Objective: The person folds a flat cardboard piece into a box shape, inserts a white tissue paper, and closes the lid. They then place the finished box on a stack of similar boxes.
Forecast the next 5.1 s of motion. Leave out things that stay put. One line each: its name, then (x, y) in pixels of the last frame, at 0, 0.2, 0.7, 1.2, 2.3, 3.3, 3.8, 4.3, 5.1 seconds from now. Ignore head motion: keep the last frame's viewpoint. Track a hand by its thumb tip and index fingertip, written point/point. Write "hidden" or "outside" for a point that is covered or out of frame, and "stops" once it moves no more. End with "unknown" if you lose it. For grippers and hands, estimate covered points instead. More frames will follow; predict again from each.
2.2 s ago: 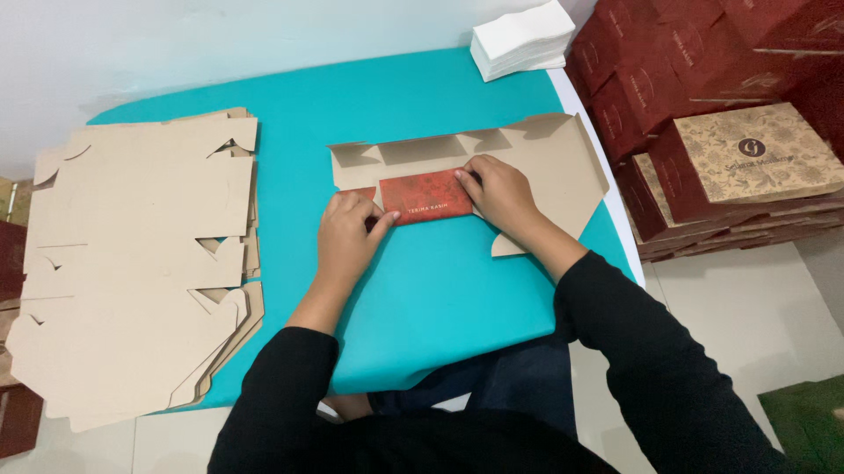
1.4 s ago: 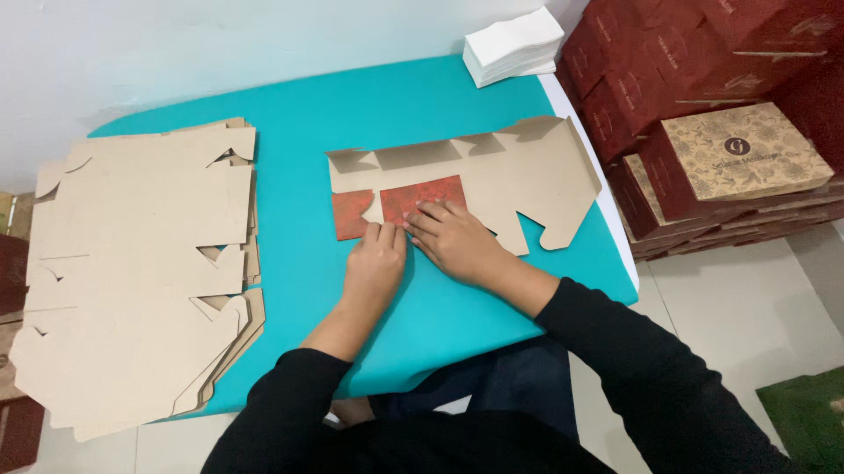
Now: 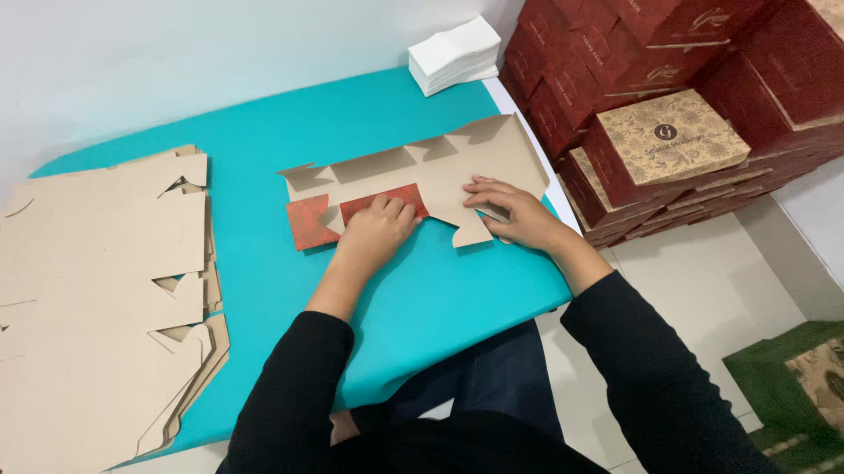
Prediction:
left hand: (413, 221)/(404, 217) (415, 222)/(404, 217) (429, 241)/(432, 218) (439, 241)/(433, 222) (451, 206)/(440, 205) (485, 228)/(481, 201) (488, 236)/(481, 202) (333, 218)/(297, 170) (354, 223)/(337, 222)
right hand: (483, 222)/(463, 205) (483, 223)/(466, 210) (462, 204)/(469, 196) (453, 220)/(445, 216) (547, 203)/(536, 165) (519, 190)/(521, 170) (511, 215)/(506, 183) (447, 202)/(442, 168) (391, 217)/(386, 210)

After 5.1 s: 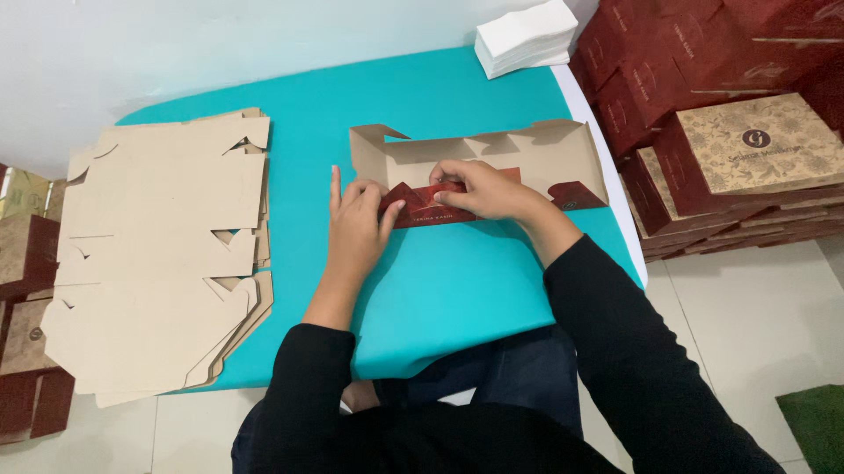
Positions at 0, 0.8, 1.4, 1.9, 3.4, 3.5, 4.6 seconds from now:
red and tan cardboard box: (472, 171) (476, 170) (477, 170) (474, 167) (471, 156) (470, 153) (458, 147)
left hand: (403, 201)/(386, 198) (410, 201)/(408, 198) (418, 196)/(415, 189) (424, 195)/(416, 195) (425, 198)/(412, 194) (426, 199)/(414, 195) (423, 205)/(419, 196)
right hand: (441, 199)/(436, 192) (429, 197)/(426, 195) (444, 174)/(428, 164) (513, 184)/(518, 174) (466, 186)/(467, 181) (458, 186)/(459, 179) (441, 199)/(442, 194)

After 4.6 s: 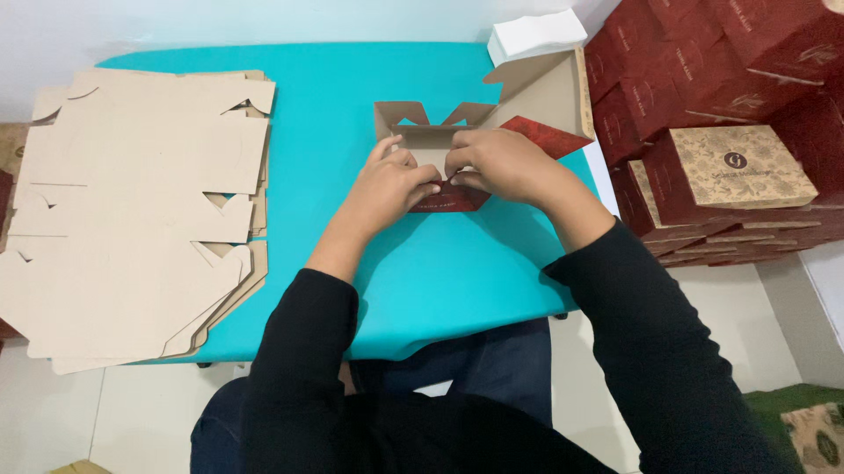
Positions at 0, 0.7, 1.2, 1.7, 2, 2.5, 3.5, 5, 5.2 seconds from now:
red and tan cardboard box: (477, 134) (477, 133) (484, 135) (481, 132) (477, 127) (459, 131) (477, 124) (471, 117) (469, 116)
left hand: (434, 188)/(431, 179) (436, 184)/(437, 179) (445, 189)/(440, 183) (448, 188)/(437, 179) (451, 186)/(433, 182) (381, 137)/(385, 115) (441, 183)/(444, 153) (452, 169)/(452, 158) (452, 169)/(450, 158)
right hand: (457, 182)/(458, 178) (464, 179)/(456, 178) (462, 185)/(453, 184) (455, 188)/(454, 175) (458, 195)/(455, 181) (488, 176)/(471, 169) (488, 183)/(485, 177) (485, 174)/(478, 153) (479, 175)/(471, 157)

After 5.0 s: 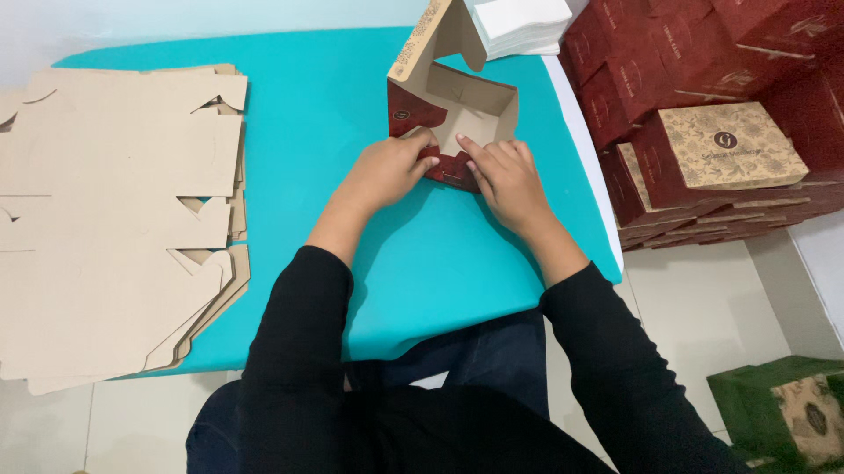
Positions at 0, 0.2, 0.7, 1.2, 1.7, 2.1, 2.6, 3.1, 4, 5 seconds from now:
red and tan cardboard box: (451, 105) (449, 104) (440, 104) (442, 101) (443, 99) (455, 100) (458, 92) (437, 118) (435, 118) (424, 111)
white tissue paper: hidden hidden hidden hidden hidden hidden hidden hidden (519, 12) (431, 159)
left hand: (434, 162)/(434, 149) (434, 161)/(432, 150) (426, 160)/(422, 148) (426, 155)/(419, 149) (437, 153)/(433, 152) (449, 164)/(443, 164) (442, 162)/(439, 151) (400, 142)/(388, 150) (404, 156)/(387, 160) (391, 152)/(388, 126)
right hand: (468, 165)/(461, 144) (462, 167)/(453, 147) (453, 165)/(448, 152) (455, 165)/(450, 152) (459, 166)/(456, 162) (458, 161)/(456, 161) (454, 167)/(449, 159) (576, 34)/(563, 29) (576, 6)/(574, 13) (389, 178)/(401, 167)

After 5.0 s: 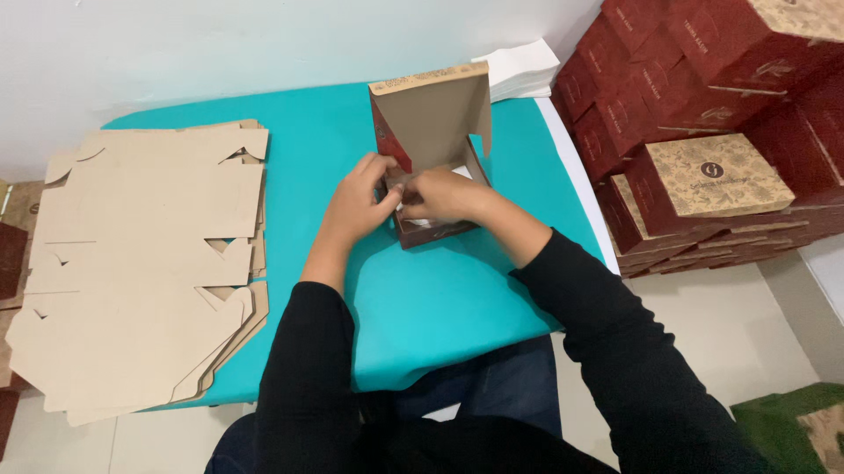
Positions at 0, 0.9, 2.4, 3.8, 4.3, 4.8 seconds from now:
red and tan cardboard box: (430, 155) (438, 160) (440, 175) stops
left hand: (401, 193)/(398, 170) (389, 168)/(376, 121) (399, 177)/(377, 128) (375, 192)/(382, 139) (380, 195)/(387, 141) (395, 189)/(388, 147)
right hand: (400, 216)/(411, 205) (491, 149)/(485, 102) (493, 153)/(488, 116) (500, 156)/(490, 123) (494, 155)/(489, 122) (486, 181)/(483, 138)

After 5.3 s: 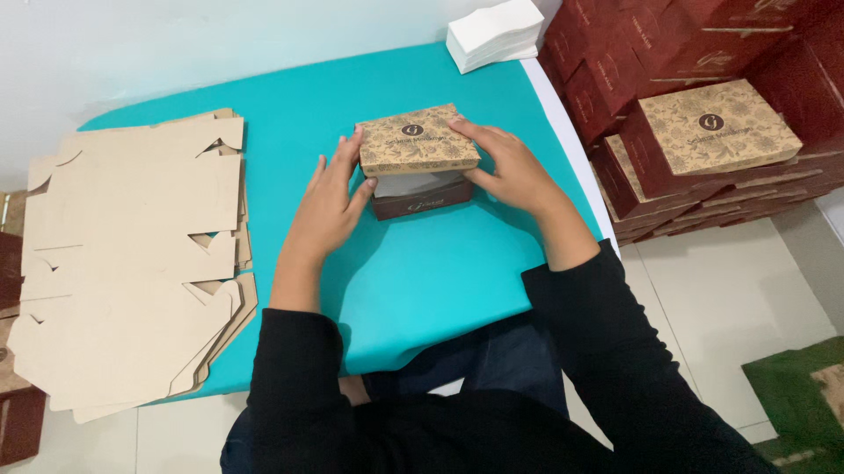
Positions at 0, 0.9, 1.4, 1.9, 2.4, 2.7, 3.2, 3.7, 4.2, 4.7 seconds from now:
red and tan cardboard box: (418, 158) (421, 157) (419, 156) (419, 157) (416, 156) (417, 156) (415, 157) (414, 171) (649, 109) (760, 102)
left hand: (375, 180)/(361, 130) (354, 150)/(355, 119) (358, 132)/(364, 121) (389, 206)/(377, 154) (385, 192)/(377, 151) (384, 199)/(393, 169) (379, 190)/(364, 150) (375, 203)/(355, 178) (514, 264)/(485, 206) (430, 292)/(413, 248)
right hand: (467, 171)/(449, 122) (462, 157)/(453, 127) (459, 160)/(452, 129) (460, 165)/(450, 137) (455, 172)/(444, 135) (463, 176)/(441, 151) (458, 178)/(440, 152) (454, 178)/(456, 159) (700, 139)/(729, 116) outside/(843, 123)

